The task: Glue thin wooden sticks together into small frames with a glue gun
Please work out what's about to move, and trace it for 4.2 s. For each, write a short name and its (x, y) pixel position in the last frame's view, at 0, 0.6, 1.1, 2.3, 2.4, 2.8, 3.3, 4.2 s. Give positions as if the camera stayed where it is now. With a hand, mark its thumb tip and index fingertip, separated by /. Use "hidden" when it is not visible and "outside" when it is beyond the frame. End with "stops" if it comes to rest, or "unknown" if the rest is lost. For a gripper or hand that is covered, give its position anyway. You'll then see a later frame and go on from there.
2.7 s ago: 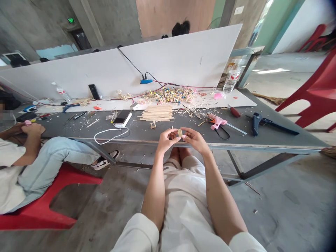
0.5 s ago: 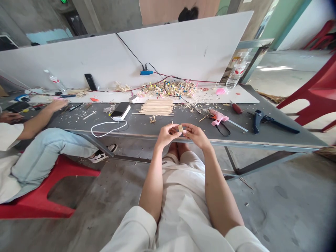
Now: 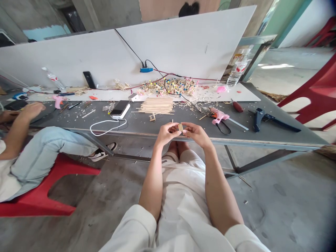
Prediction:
right hand: (182, 131)/(180, 124) (183, 131)/(180, 125) (182, 131)/(180, 125) (184, 129)/(183, 125) (185, 128)/(185, 125) (187, 124)/(187, 129) (185, 125)/(186, 126) (184, 128)/(181, 124)

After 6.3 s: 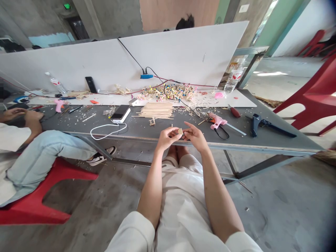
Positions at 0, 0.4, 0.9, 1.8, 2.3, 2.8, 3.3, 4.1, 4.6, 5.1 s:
small panel of glued wooden sticks: (180, 131) (180, 131) (179, 131) (178, 131) (179, 130) (179, 131) (172, 128) stops
left hand: (182, 135)/(181, 130) (182, 135)/(180, 130) (182, 134)/(179, 129) (180, 135)/(179, 130) (181, 134)/(178, 129) (181, 136)/(180, 129) (176, 130)/(172, 125) stops
right hand: (183, 132)/(183, 123) (195, 124)/(193, 127) (211, 122)/(209, 126) (194, 124)/(192, 129) (207, 129)/(213, 122) (180, 137)/(178, 130) (220, 122)/(218, 127) (180, 131)/(181, 135) (218, 126)/(222, 126) (199, 125)/(200, 127)

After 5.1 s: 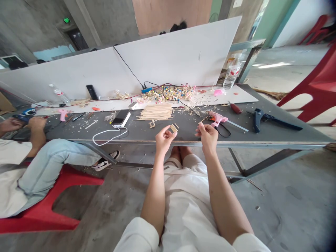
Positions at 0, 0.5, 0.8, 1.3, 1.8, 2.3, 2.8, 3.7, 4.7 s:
small panel of glued wooden sticks: (173, 129) (177, 129) (181, 132) (182, 134) (182, 131) (180, 130) (177, 129) (181, 135) (181, 135)
left hand: (177, 132)/(172, 126) (179, 134)/(176, 126) (184, 138)/(180, 127) (186, 141)/(184, 127) (185, 138)/(181, 127) (182, 134)/(180, 131) (178, 131)/(176, 129) (178, 136)/(180, 135) (177, 135)/(178, 130)
right hand: (198, 124)/(200, 126) (185, 130)/(183, 125) (187, 130)/(180, 134) (184, 134)/(180, 138) (182, 131)/(180, 133) (179, 131)/(180, 132) (179, 132)/(182, 133) (185, 134)/(182, 133) (185, 135)/(184, 129)

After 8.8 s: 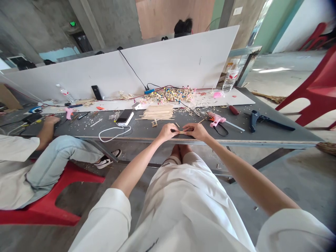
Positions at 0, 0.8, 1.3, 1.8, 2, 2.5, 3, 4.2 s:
left hand: (179, 132)/(180, 132) (176, 130)/(180, 128) (174, 131)/(180, 119) (178, 130)/(180, 122) (177, 130)/(180, 123) (176, 130)/(180, 126) (178, 130)/(180, 126) (174, 129)/(177, 128)
right hand: (183, 133)/(183, 129) (187, 131)/(184, 127) (187, 130)/(180, 128) (186, 128)/(184, 124) (187, 124)/(187, 121) (191, 118)/(188, 114) (197, 117)/(195, 114) (191, 126)/(188, 126)

